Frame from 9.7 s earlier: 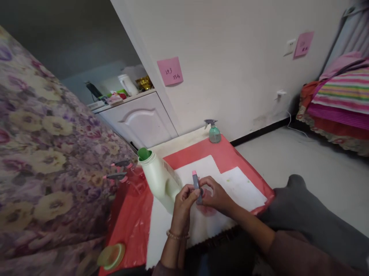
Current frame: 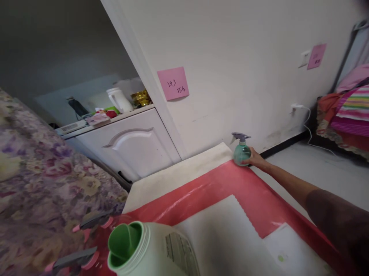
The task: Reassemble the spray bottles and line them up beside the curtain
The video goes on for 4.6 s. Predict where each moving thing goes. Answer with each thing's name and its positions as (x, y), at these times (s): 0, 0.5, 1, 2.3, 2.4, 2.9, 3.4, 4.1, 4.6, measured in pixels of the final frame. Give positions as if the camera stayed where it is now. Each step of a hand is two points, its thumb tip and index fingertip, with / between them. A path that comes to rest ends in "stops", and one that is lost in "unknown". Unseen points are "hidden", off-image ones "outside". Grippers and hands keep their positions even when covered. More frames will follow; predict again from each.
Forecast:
round translucent green bottle: (242, 155) (265, 174) outside outside outside outside outside outside outside
gray spray head with pale green trigger and tube: (240, 138) (262, 143) (257, 263) outside outside outside outside outside outside
right hand: (241, 161)/(243, 148) (267, 188)/(261, 162) outside outside outside outside outside outside outside

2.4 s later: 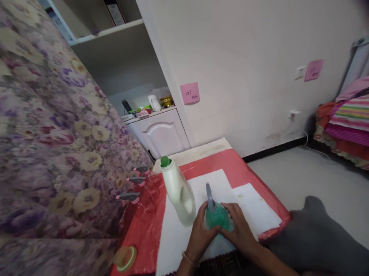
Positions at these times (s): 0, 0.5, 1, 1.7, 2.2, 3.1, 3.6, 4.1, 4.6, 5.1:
left hand: (220, 226)/(210, 201) (212, 199)/(216, 200) (212, 196)/(213, 199) (211, 196)/(214, 196) (212, 196)/(214, 193) (212, 197)/(214, 194) (212, 196)/(213, 193) (212, 196)/(214, 193) (214, 196)/(215, 196) (206, 198)/(212, 192)
right hand: (219, 227)/(220, 205) (216, 222)/(214, 201) (210, 207)/(213, 200) (213, 207)/(215, 198) (214, 208)/(213, 201) (213, 210)/(212, 202) (212, 210)/(212, 200) (212, 208)/(213, 199) (213, 209)/(211, 201) (215, 213)/(213, 201)

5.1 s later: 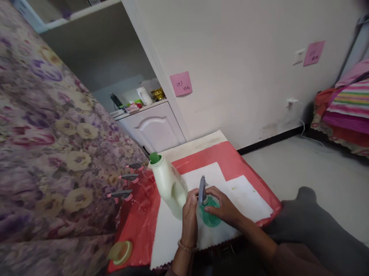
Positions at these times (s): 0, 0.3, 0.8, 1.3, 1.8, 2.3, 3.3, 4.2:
gray spray head with pale green trigger and tube: (202, 190) (202, 193) (200, 194) (197, 192) (188, 192) (182, 193) (211, 251) (171, 238)
left hand: (195, 195)/(202, 188) (203, 202)/(204, 194) (205, 204)/(206, 195) (202, 202)/(202, 194) (194, 201)/(192, 191) (191, 202)/(191, 191) (200, 270)/(205, 239) (163, 246)/(169, 232)
right hand: (205, 209)/(203, 197) (206, 206)/(203, 198) (207, 205)/(202, 196) (212, 215)/(210, 194) (211, 222)/(209, 197) (211, 224)/(208, 197) unknown

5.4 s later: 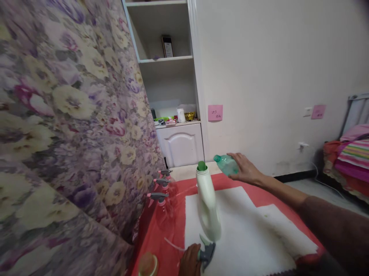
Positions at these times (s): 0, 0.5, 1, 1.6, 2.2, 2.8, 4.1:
round translucent green bottle: (227, 165) (217, 159) (215, 157) stops
right hand: (232, 175)/(227, 156) (226, 165)/(215, 150) (226, 161)/(213, 148) (225, 157)/(211, 147) (225, 155)/(210, 147) (225, 154)/(210, 147) (225, 151)/(209, 146)

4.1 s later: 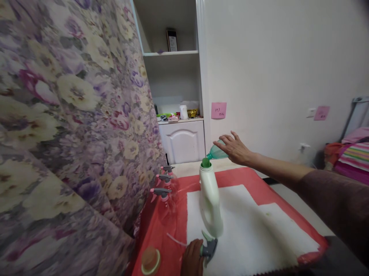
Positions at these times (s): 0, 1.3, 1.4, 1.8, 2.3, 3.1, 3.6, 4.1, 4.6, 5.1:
round translucent green bottle: (219, 151) (217, 149) (216, 149) (212, 148) (209, 146) (210, 147) (218, 152) (254, 214) (255, 222) (254, 220)
gray spray head with pale green trigger and tube: (209, 248) (209, 248) (209, 248) (209, 248) (208, 248) (208, 247) (209, 248) (210, 248) (225, 251) (247, 189)
left hand: (199, 255)/(202, 242) (199, 257)/(202, 242) (199, 257)/(203, 242) (199, 257)/(203, 242) (198, 254)/(203, 241) (198, 254)/(203, 241) (200, 256)/(204, 241) (203, 254)/(203, 243) (219, 262)/(217, 244) (257, 199)/(247, 189)
right hand: (230, 148)/(214, 143) (226, 146)/(211, 142) (224, 145)/(211, 142) (218, 145)/(207, 143) (212, 148)/(203, 144) (215, 148)/(204, 145) (229, 155)/(214, 146) (254, 226)/(252, 200) (257, 236)/(253, 207) (256, 234)/(253, 206)

